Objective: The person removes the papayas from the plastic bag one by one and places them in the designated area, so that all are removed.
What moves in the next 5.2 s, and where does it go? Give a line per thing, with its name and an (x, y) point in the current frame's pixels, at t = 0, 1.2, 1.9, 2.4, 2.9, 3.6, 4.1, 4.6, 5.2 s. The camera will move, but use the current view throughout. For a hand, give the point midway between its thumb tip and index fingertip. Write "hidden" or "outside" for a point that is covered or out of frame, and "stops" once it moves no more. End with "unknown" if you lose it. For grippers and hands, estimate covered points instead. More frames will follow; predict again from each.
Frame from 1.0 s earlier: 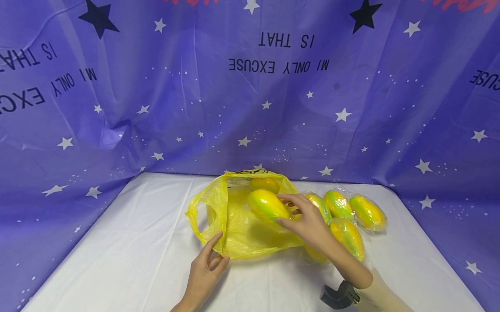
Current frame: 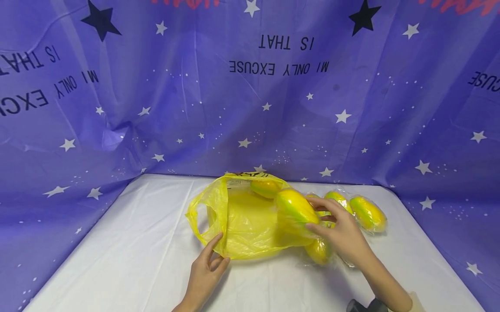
large yellow-green wrapped papaya: (298, 210) (353, 216) (375, 227) (376, 233) (375, 237) (376, 240) stops
right hand: (306, 212) (364, 220) (384, 231) (385, 235) (384, 239) (383, 241) (383, 241) (380, 227) (336, 209)

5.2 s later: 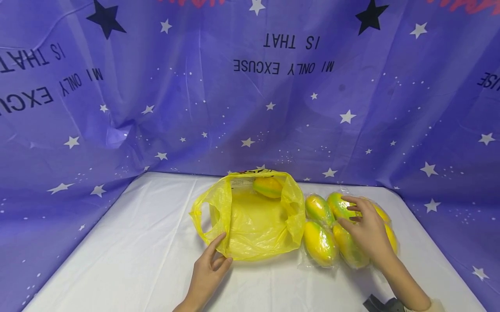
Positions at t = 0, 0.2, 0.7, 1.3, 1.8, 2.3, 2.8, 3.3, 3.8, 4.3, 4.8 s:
yellow-green wrapped papaya: (268, 187) (268, 187) (268, 187) (268, 187) (267, 187) (266, 189) (265, 191) (264, 194) (259, 197) (257, 199) (259, 205)
right hand: (340, 210) (319, 205) (274, 199) (262, 195) (263, 191) (268, 192) (269, 190) (267, 190) (260, 196) (256, 199) (258, 204)

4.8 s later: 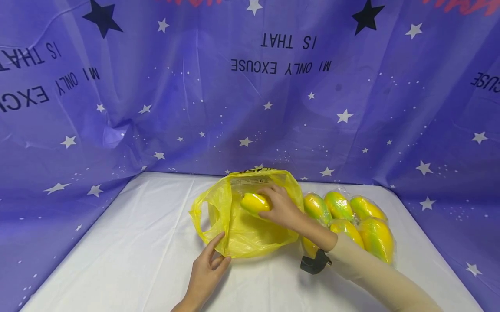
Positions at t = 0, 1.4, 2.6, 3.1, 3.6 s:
yellow-green wrapped papaya: (257, 205) (279, 207) (331, 206) (358, 213) (378, 217)
right hand: (256, 204) (278, 206) (334, 204) (361, 208) (382, 212)

